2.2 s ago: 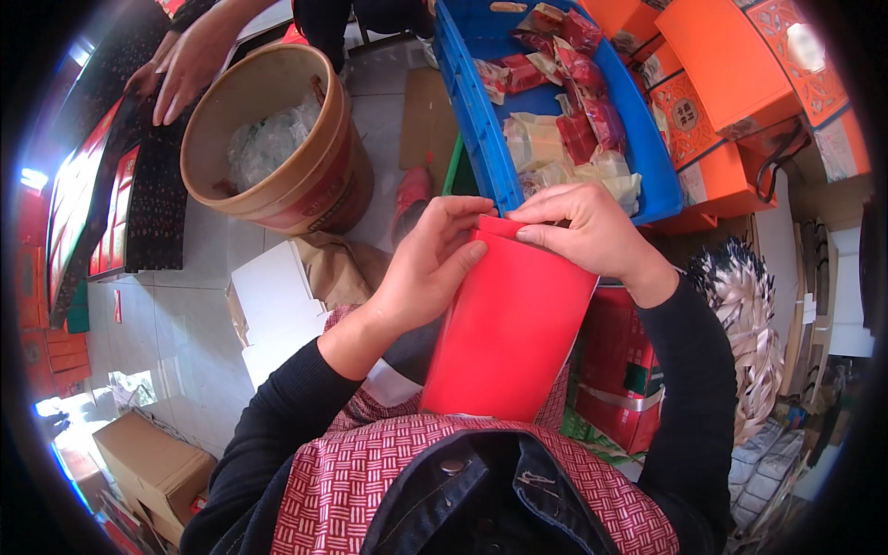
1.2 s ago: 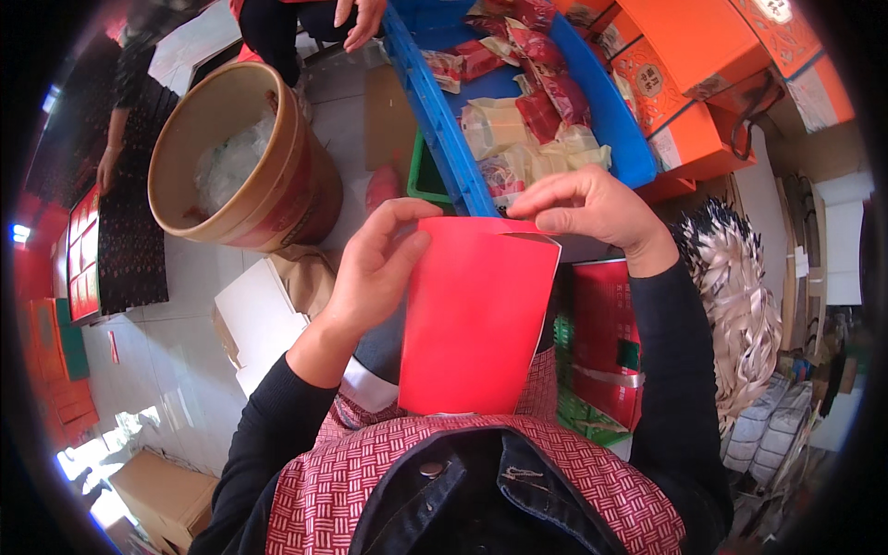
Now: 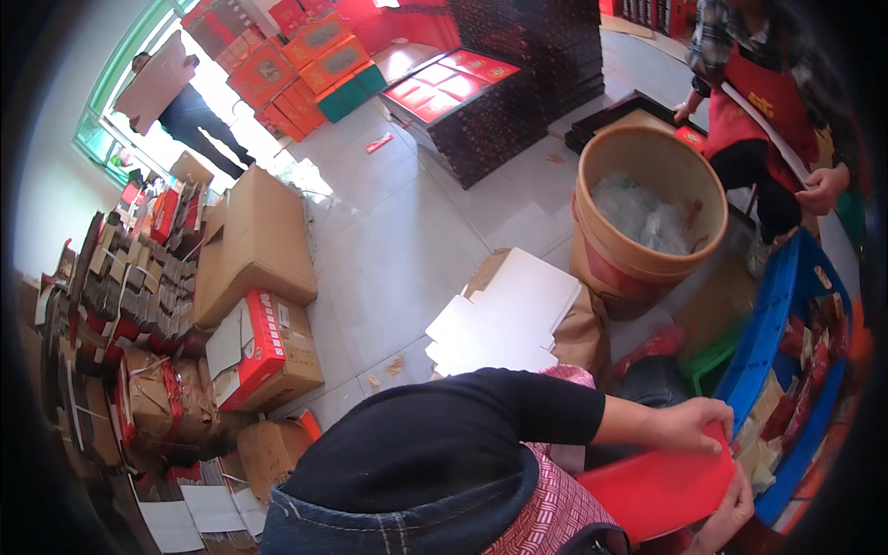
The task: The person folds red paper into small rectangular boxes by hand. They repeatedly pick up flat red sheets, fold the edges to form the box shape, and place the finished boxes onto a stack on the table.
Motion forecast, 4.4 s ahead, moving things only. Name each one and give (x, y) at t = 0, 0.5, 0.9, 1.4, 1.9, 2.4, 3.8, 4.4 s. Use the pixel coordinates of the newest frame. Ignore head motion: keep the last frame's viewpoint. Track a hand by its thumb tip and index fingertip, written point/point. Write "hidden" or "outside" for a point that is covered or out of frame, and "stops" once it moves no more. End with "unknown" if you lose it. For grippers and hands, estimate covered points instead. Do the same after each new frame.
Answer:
red paper box: (659, 488) (662, 498) (661, 500) (655, 497) (660, 499) (660, 466) (680, 438) (718, 467)
pale yellow snack packet: (780, 507) (780, 507) (780, 507) (780, 507) (780, 507) (780, 507) outside hidden
left hand: (712, 455)/(721, 441) (704, 453)/(720, 444) (705, 480)/(721, 478) (717, 485)/(727, 478) (726, 442)/(739, 429) (702, 406)/(703, 395) (633, 386)/(646, 400) (633, 484)/(667, 468)
right hand: (738, 475)/(737, 464) (725, 501)/(731, 492) (726, 504)/(733, 492) (728, 494)/(731, 486) (719, 498)/(722, 492) (756, 463)/(761, 460) outside outside

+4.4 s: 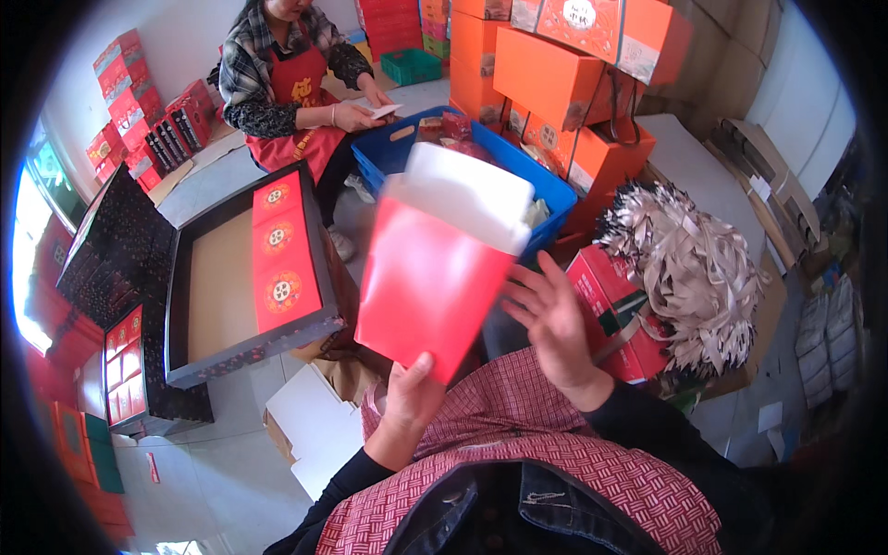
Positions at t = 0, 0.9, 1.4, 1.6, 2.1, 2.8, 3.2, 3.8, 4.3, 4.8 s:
red paper box: (434, 277) (476, 347) (468, 349) (467, 343) (467, 339) (471, 343) (464, 332) (467, 347) (478, 337) (469, 339)
left hand: (426, 359)/(429, 326) (429, 305)/(439, 298) (421, 312)/(432, 304) (423, 311)/(431, 302) (411, 297)/(418, 288) (423, 286)/(433, 281) (402, 289)/(408, 278) (415, 308)/(427, 309) (434, 312)/(440, 304) (439, 319)/(430, 306)
right hand: (528, 312)/(535, 253) (513, 291)/(496, 286) (494, 288)/(490, 259) (487, 289)/(468, 262) (480, 277)/(468, 267) (481, 277)/(464, 275) (448, 245)/(444, 266) (494, 293)/(491, 285) (459, 264)/(457, 280) (462, 292)/(441, 289)

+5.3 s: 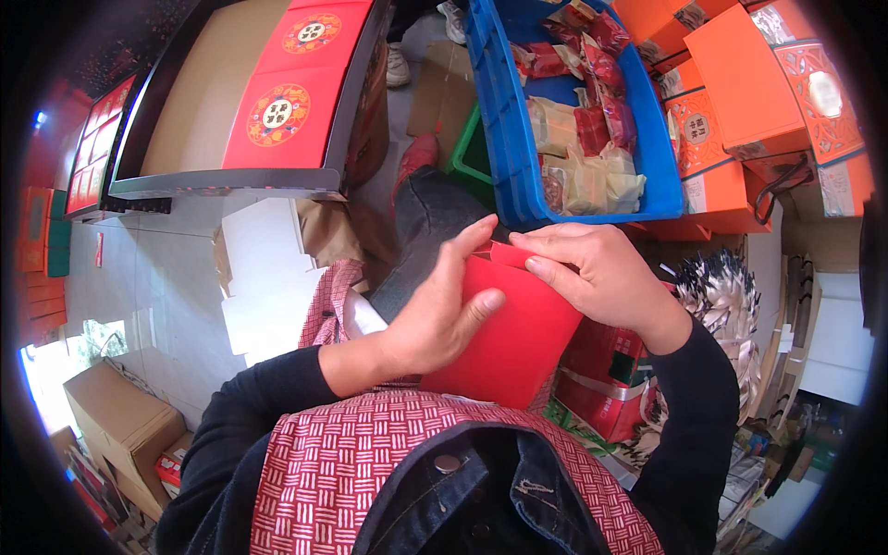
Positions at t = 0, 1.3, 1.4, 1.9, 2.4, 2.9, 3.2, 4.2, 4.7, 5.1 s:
red paper box: (505, 330) (515, 334) (515, 334) (514, 335) (512, 336) (507, 338) (502, 333) (279, 42) (218, 106) (231, 107)
left hand: (500, 298)/(487, 227) (497, 275)/(493, 244) (497, 276)/(493, 244) (497, 277)/(493, 246) (505, 288)/(499, 248) (515, 283)/(506, 259) (509, 221)/(511, 228) (218, 83)/(240, 88) (190, 112)/(197, 136) (208, 105)/(200, 114)
right hand: (537, 265)/(521, 243) (600, 277)/(582, 263) (599, 277)/(581, 266) (597, 283)/(587, 270) (589, 310)/(583, 289) (589, 301)/(589, 269) (566, 286)/(574, 263) (491, 219)/(478, 184) (397, 182)/(417, 154) (362, 139)/(383, 122)

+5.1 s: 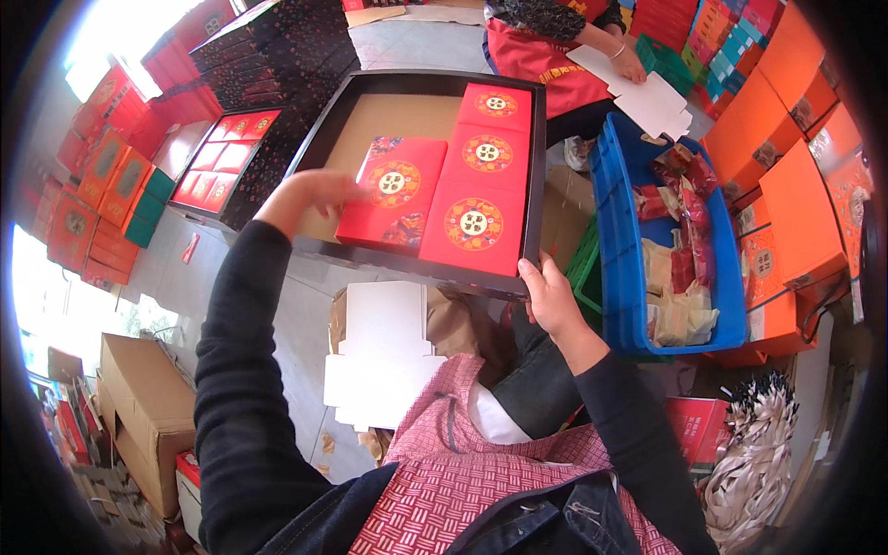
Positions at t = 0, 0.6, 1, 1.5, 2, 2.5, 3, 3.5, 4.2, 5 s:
red paper box: (393, 191) (398, 203) (404, 263) stops
flat red-and-white box sheet: (382, 355) (382, 355) (382, 355) (382, 355) (379, 362) (448, 386) (640, 479) (686, 401) (612, 403) (620, 395)
flat red-and-white box sheet: hidden hidden hidden hidden hidden (397, 461) (397, 461) (397, 461) (397, 461) (380, 346)
left hand: (375, 183)/(359, 186) (407, 153)/(404, 140) (387, 380)/(385, 358) (400, 432)/(406, 408) (400, 421)/(403, 409) (455, 392)/(440, 385) (776, 426)/(780, 416) (393, 423)/(396, 380) (359, 391)/(352, 347) (314, 349)/(319, 349)
right hand: (519, 262)/(529, 247) (524, 252)/(525, 243) (573, 346)/(567, 351) (500, 439)/(503, 437) (500, 436)/(503, 434) (459, 506)/(473, 449) (577, 506)/(649, 515) (748, 471)/(748, 459) (669, 459)/(679, 442) (681, 452)/(681, 437)

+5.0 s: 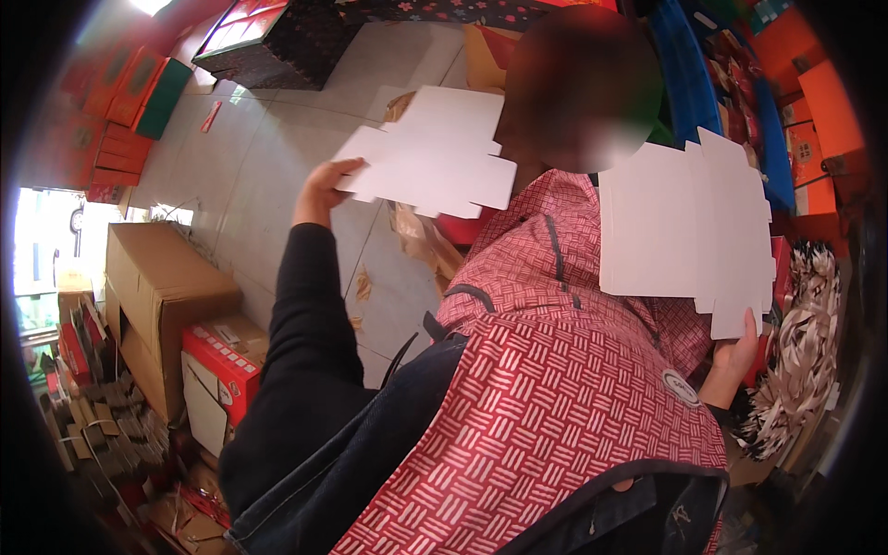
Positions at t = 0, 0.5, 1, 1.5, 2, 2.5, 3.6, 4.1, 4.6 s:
flat red-and-white box sheet: (690, 229) (682, 229) (672, 228) (656, 255) (649, 259) (687, 144) stops
flat red-and-white box sheet: (433, 155) (423, 137) (436, 167) (416, 204) (400, 182) (410, 216) (449, 219) (433, 217) (420, 224)
brown paper wrapping: (419, 236) (419, 236) (419, 236) (419, 236) (419, 236) (419, 236) (466, 153) (468, 151) (465, 129)
left hand: (355, 163)/(361, 165) (329, 137)/(333, 140) (441, 138)/(415, 115) (419, 130)/(416, 137) (364, 132)/(369, 136) (397, 201)/(395, 194) (429, 168)/(429, 180) (405, 205)/(404, 202) (397, 219)/(396, 213)
right hand: (748, 308)/(745, 295) (746, 311)/(743, 298) (743, 313)/(740, 299) (737, 331)/(731, 318) (740, 335)/(730, 324) (800, 262)/(801, 224) (437, 182)/(434, 182) (439, 154)/(440, 157) (432, 159)/(425, 152)

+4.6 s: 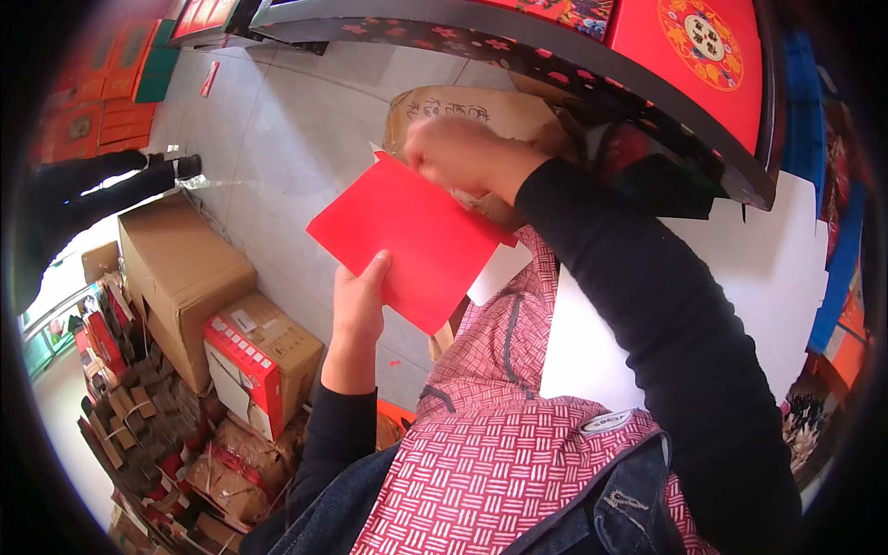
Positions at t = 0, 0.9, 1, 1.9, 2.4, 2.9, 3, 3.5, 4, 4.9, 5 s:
flat red-and-white box sheet: (413, 243) (331, 267) (311, 268) hidden (739, 275) (740, 285) (744, 288) (730, 277) (754, 256) (725, 306) (732, 301)
brown paper wrapping: (479, 132) (465, 156) (488, 124) stops
left hand: (383, 250)/(385, 237) (284, 284)/(289, 259) (253, 284)/(263, 257) unknown
right hand: (433, 170)/(426, 157) (442, 167)/(458, 174) (423, 144)/(436, 142) (804, 427)/(827, 412) (769, 334)/(771, 315) (769, 335)/(783, 336) (718, 377)/(739, 373) (675, 370)/(684, 373) (729, 403)/(774, 354) (649, 381)/(678, 369) (662, 389)/(674, 381)

